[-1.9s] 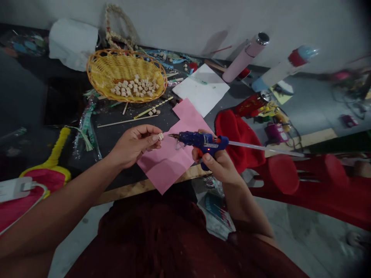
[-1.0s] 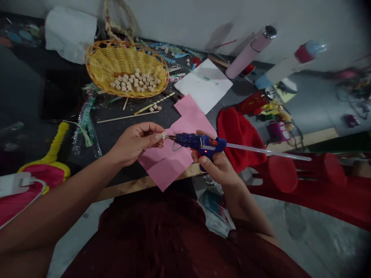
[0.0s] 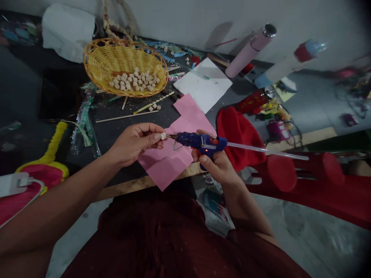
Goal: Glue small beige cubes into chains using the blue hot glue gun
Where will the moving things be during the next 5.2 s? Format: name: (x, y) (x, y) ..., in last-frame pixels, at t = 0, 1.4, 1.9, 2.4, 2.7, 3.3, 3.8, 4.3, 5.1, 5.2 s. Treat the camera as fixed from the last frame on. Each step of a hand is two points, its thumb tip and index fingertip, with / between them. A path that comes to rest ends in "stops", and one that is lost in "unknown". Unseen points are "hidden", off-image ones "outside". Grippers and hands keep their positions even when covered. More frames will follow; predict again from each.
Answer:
blue hot glue gun: (201, 143) (215, 97) stops
small beige cube: (163, 136) (167, 140) (171, 153) (175, 138) (166, 136) (162, 137) stops
left hand: (166, 136)/(164, 133) (168, 141)/(167, 138) (172, 151)/(171, 134) (153, 136)/(157, 132) (147, 150)/(159, 145) (150, 147)/(159, 143) (151, 147)/(159, 143) (150, 147)/(159, 144) (151, 145)/(155, 139) (151, 144)/(154, 139)
right hand: (200, 157)/(193, 141) (198, 124)/(194, 120) (175, 155)/(166, 148) (176, 141)/(175, 138) (167, 138)/(167, 137) (165, 139)/(164, 137) stops

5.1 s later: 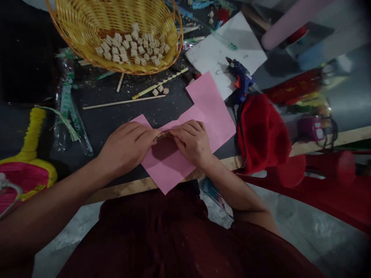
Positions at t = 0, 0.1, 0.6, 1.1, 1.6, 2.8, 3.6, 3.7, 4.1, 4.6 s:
left hand: (153, 143)/(159, 134) (153, 142)/(157, 135) (138, 132)/(149, 129) (155, 139)/(162, 136) (159, 142)/(161, 138) (158, 141)/(161, 138) (159, 141)/(160, 132) (158, 140)/(161, 130) (159, 142)/(159, 135) (155, 139)/(157, 134)
right hand: (174, 134)/(169, 134) (173, 134)/(168, 134) (175, 135)/(170, 135) (175, 135)/(168, 133) (172, 135)/(167, 133) (172, 133)/(166, 132) (181, 163)/(174, 155) (181, 167)/(174, 159) stops

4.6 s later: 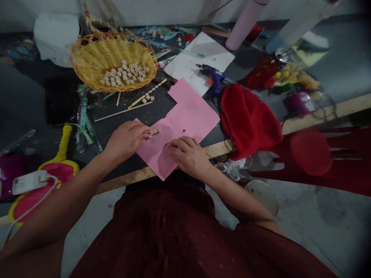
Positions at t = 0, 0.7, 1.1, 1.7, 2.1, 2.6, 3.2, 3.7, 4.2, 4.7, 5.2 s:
small beige cube: hidden hidden hidden hidden hidden hidden hidden hidden (113, 67) (129, 74) (204, 71)
left hand: (147, 133)/(150, 131) (144, 136)/(156, 132) (142, 135)/(153, 130) (133, 128)/(142, 128) (134, 127)/(144, 128) (136, 129)/(145, 130) (136, 129)/(146, 130) (135, 130)/(145, 131) (135, 130)/(144, 131) (138, 132)/(147, 132) (140, 132)/(149, 129)
right hand: (173, 154)/(166, 149) (173, 154)/(167, 148) (161, 89)/(155, 89) (142, 70)/(142, 71) (142, 63)/(141, 62) (135, 55)/(138, 59) (141, 62)/(136, 60) (128, 68)/(121, 68) (115, 68)/(112, 68) (127, 74)/(128, 74) (201, 72)/(202, 71)

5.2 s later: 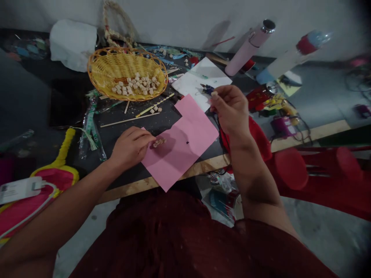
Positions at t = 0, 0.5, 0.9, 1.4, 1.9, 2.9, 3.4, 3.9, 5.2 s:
small beige cube: (214, 94) (183, 136) (186, 133) (164, 118) (173, 135) (169, 138) (168, 138) (170, 138) (172, 139)
left hand: (148, 141)/(157, 139) (168, 141)/(173, 122) (190, 135)/(189, 128) (166, 121)/(165, 114) (178, 138)/(169, 128) (155, 148)/(163, 143) stops
right hand: (213, 96)/(213, 94) (181, 139)/(180, 134) (190, 134)/(185, 129) (219, 103)/(222, 99) (183, 136)/(176, 130) (171, 140)/(169, 138) (172, 139)/(168, 138) (172, 139)/(170, 140) (174, 139)/(172, 139)

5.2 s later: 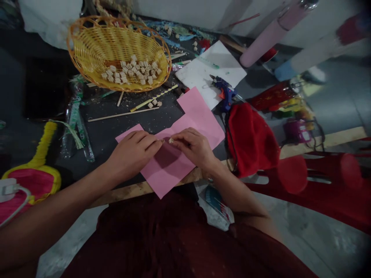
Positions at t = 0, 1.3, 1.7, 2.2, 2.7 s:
blue hot glue gun: (225, 90) (225, 89) (234, 83) (219, 141) (204, 151)
small beige cube: (171, 141) (166, 141) (161, 139) stops
left hand: (151, 149)/(160, 144) (166, 146)/(169, 135) (164, 145)/(165, 132) (161, 145)/(164, 133) (160, 145)/(161, 138)
right hand: (173, 141)/(171, 141) (224, 97)/(228, 103) (235, 92)/(234, 99) (217, 156)/(210, 152) (202, 166)/(196, 163)

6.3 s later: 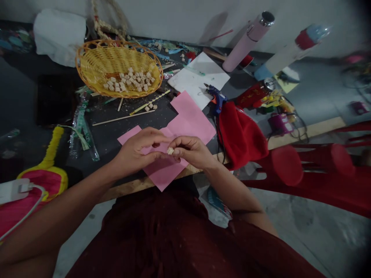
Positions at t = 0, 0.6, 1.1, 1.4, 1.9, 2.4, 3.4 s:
small beige cube: (170, 151) (163, 137) stops
left hand: (165, 151)/(169, 141) (152, 144)/(158, 141) (150, 143)/(157, 143) (151, 143)/(158, 143) (151, 143)/(158, 142) (151, 143)/(158, 142) (148, 143)/(160, 142)
right hand: (173, 151)/(169, 149) (166, 136)/(165, 136) stops

